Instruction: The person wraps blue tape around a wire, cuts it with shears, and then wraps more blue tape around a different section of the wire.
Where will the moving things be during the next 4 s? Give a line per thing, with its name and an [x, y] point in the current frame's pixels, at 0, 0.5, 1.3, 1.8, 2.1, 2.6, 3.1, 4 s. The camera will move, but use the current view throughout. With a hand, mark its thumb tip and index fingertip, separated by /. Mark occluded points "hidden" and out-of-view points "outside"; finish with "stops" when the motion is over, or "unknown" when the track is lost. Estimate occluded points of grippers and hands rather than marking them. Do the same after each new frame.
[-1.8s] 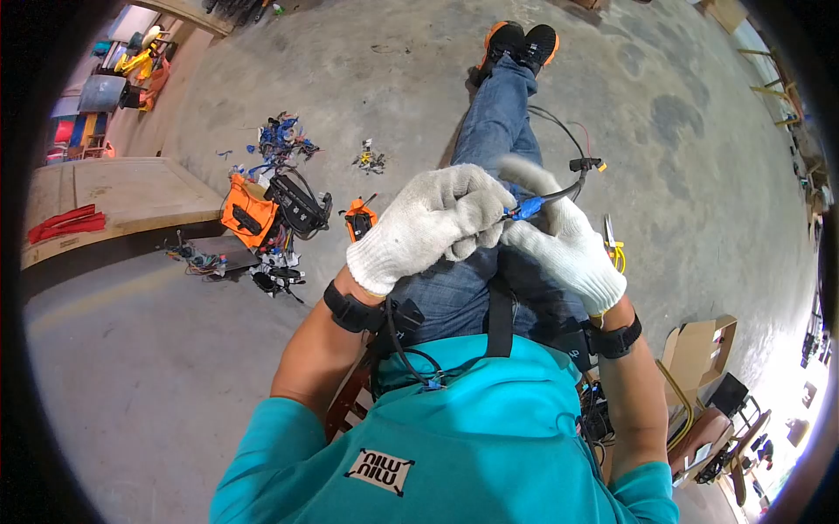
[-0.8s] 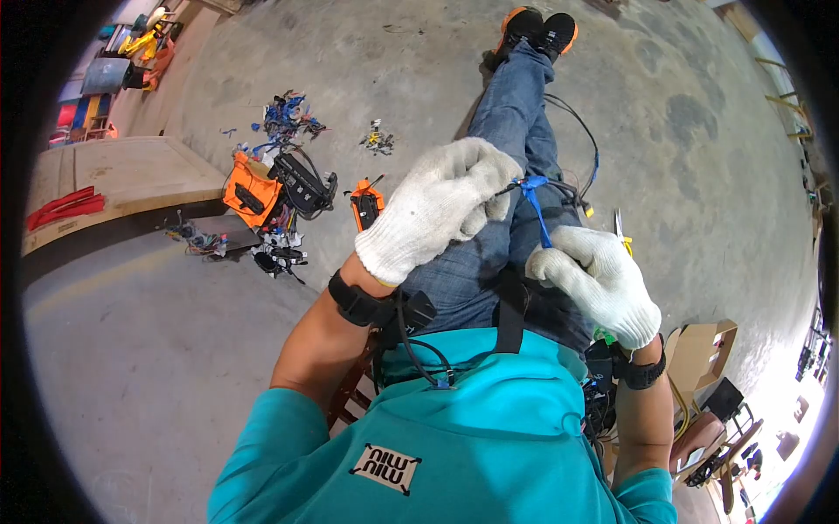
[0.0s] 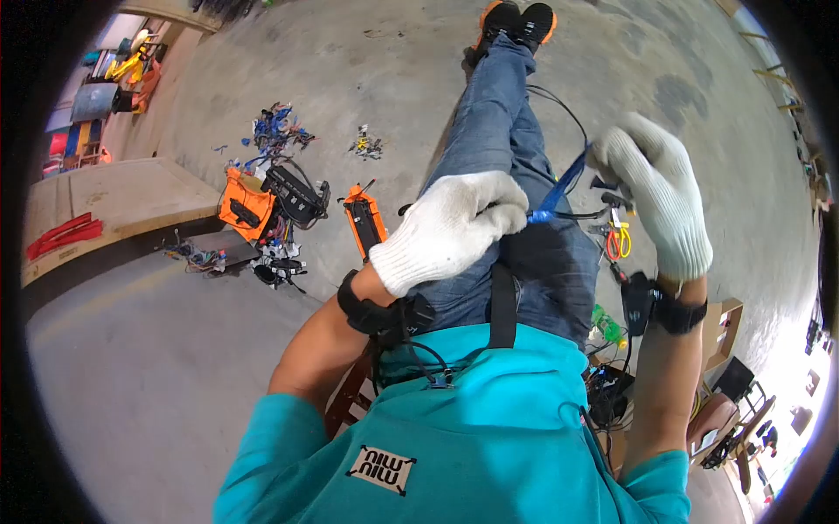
black wire harness with connectors: [566, 215] [580, 231] [546, 171] [516, 192] [520, 174] [551, 186] [539, 207] [555, 263]
strip of blue tape: [566, 179] [543, 224] [532, 180] [503, 204] [516, 243] [577, 222] [550, 196] [526, 256]
left hand: [512, 218]/[520, 211] [517, 227]/[538, 215] [497, 183]/[499, 191] [476, 183]/[485, 195] [489, 199]/[495, 211] [507, 213]/[517, 210] [492, 219]/[490, 216] [496, 269]/[514, 256]
right hand: [604, 142]/[594, 155] [525, 160]/[534, 149] [524, 199]/[522, 186] [504, 235]/[513, 228] [506, 281]/[517, 294] [614, 204]/[595, 224] [576, 196]/[578, 199] [508, 233]/[485, 212]

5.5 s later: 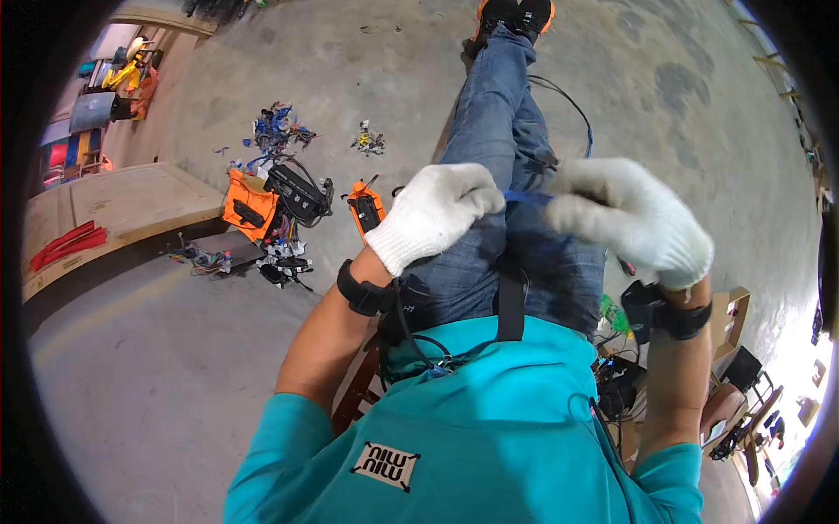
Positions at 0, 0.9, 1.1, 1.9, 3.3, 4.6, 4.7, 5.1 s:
black wire harness with connectors: [527, 183] [526, 176] [525, 179] [491, 139] [461, 197] [472, 209] [471, 214] [464, 230]
strip of blue tape: [527, 198] [503, 182] [502, 180] [583, 165] [499, 166] [488, 180] [486, 181] [337, 87]
left hand: [485, 191]/[489, 194] [482, 177]/[488, 203] [481, 182]/[488, 208] [466, 170]/[487, 165] [442, 176]/[447, 181] [458, 206]/[468, 183] [461, 209]/[467, 190] [312, 114]/[329, 117]
right hand: [557, 211]/[562, 216] [513, 221]/[517, 176] [503, 198]/[499, 155] [572, 200]/[562, 188] [505, 198]/[493, 168] [483, 219]/[470, 187] [481, 219]/[466, 186] [487, 224]/[476, 198]

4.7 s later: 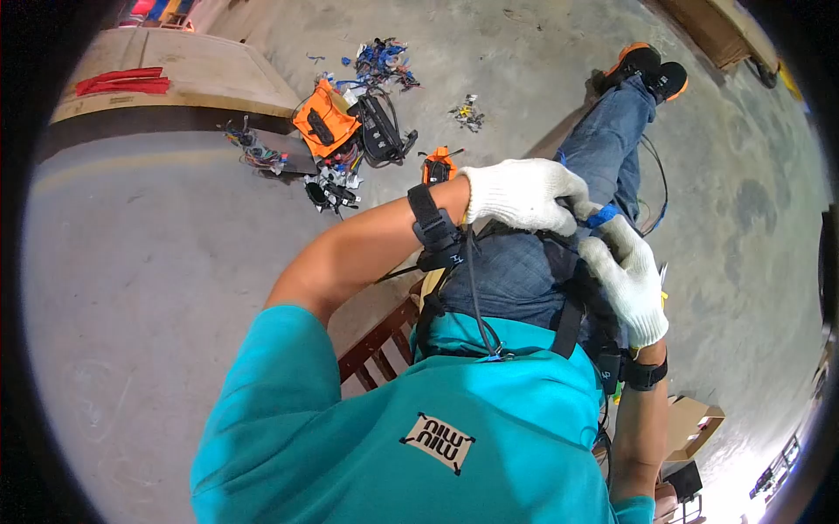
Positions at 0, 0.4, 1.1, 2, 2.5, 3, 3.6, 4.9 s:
black wire harness with connectors: [577, 236] [562, 247] [558, 244] [548, 213] [573, 180] [637, 215] [645, 237] [638, 273]
strip of blue tape: [602, 215] [521, 61] [338, 17] hidden hidden hidden hidden hidden
left hand: [571, 228]/[578, 212] [488, 70]/[495, 81] [353, 18]/[354, 23] [330, 11]/[310, 21] [513, 126]/[523, 116] [603, 218]/[611, 207] [622, 237]/[630, 221] [638, 238]/[635, 258]
right hand: [585, 246]/[582, 210] [587, 252]/[584, 224] [580, 253]/[577, 236] [564, 225]/[564, 212] [590, 205]/[590, 175] [650, 247]/[654, 230] [656, 264]/[653, 244] [641, 289]/[644, 267]

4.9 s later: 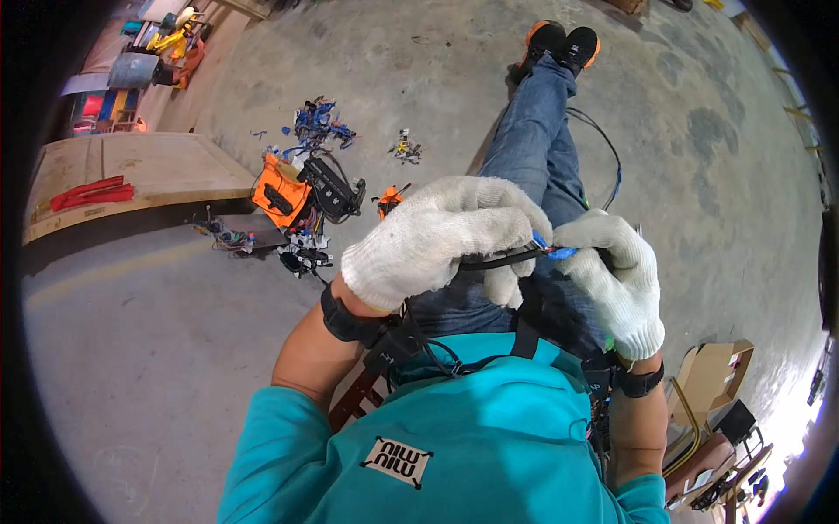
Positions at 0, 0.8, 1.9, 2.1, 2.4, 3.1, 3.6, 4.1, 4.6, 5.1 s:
black wire harness with connectors: [545, 250] [547, 247] [545, 234] [558, 237] [563, 239] [554, 247] [566, 239] [552, 242] stops
left hand: [519, 217]/[537, 236] [527, 253]/[540, 237] [515, 236]/[542, 212] [526, 246]/[550, 220] [529, 248]/[552, 227] [524, 249]/[538, 228] [539, 222]/[550, 232] [537, 210]/[538, 230] [522, 254]/[535, 222] [535, 209]/[540, 238]
right hand: [561, 264]/[557, 241] [567, 264]/[573, 234] [570, 263]/[550, 265] [581, 225]/[546, 236] [583, 228]/[559, 222] [567, 245]/[559, 204] [583, 229]/[561, 213] [567, 243]/[552, 205] [573, 258]/[560, 198] [569, 258]/[553, 251]

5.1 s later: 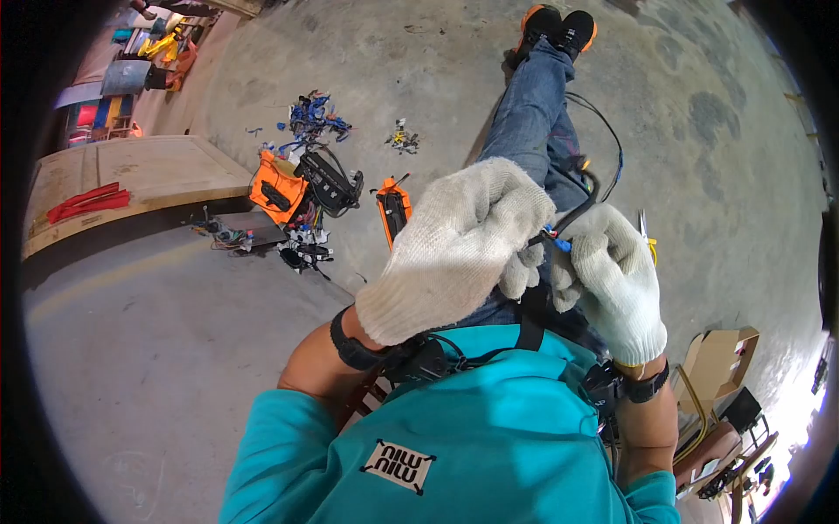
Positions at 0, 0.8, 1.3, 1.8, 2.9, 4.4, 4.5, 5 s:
black wire harness with connectors: [553, 233] [546, 248] [547, 248] [550, 244] [550, 240] [535, 226] [534, 226] [534, 235]
left hand: [535, 194]/[542, 225] [529, 246]/[529, 222] [513, 266]/[532, 221] [516, 255]/[531, 221] [538, 241]/[551, 222] [506, 229]/[513, 206] [502, 230]/[510, 211] [506, 249]/[511, 229]
right hand: [574, 245]/[556, 238] [556, 303]/[553, 255] [550, 279]/[556, 257] [548, 277]/[563, 246] [559, 257]/[560, 246] [556, 241]/[549, 223] stops

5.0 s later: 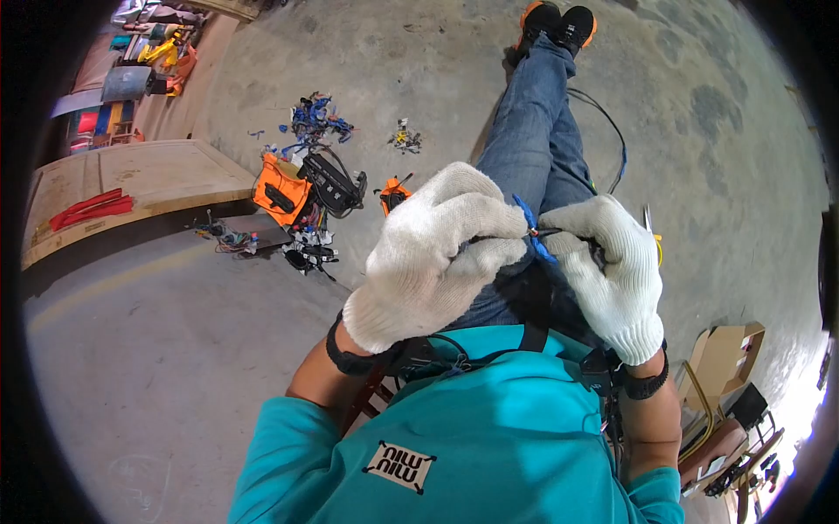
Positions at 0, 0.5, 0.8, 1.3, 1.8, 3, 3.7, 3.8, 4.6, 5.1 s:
black wire harness with connectors: [537, 233] [494, 244] [493, 245] [506, 243] [517, 247] [513, 267] [525, 264] [518, 268] [519, 280] [525, 279]
left hand: [510, 249]/[514, 228] [468, 249]/[470, 240] [469, 247]/[470, 243] [469, 239]/[491, 233] [456, 239]/[469, 280] [489, 268]/[495, 303] [478, 281]/[478, 300] [476, 253]/[487, 304] [493, 292]/[486, 290] [466, 262]/[483, 251]
right hand: [559, 243]/[556, 226] [510, 266]/[517, 240] [510, 269]/[517, 246] [523, 264]/[526, 243] [539, 263]/[534, 244] [532, 283]/[531, 258] [545, 278]/[547, 265] [539, 285]/[541, 270] [530, 297]/[530, 281] [537, 295]/[544, 277]

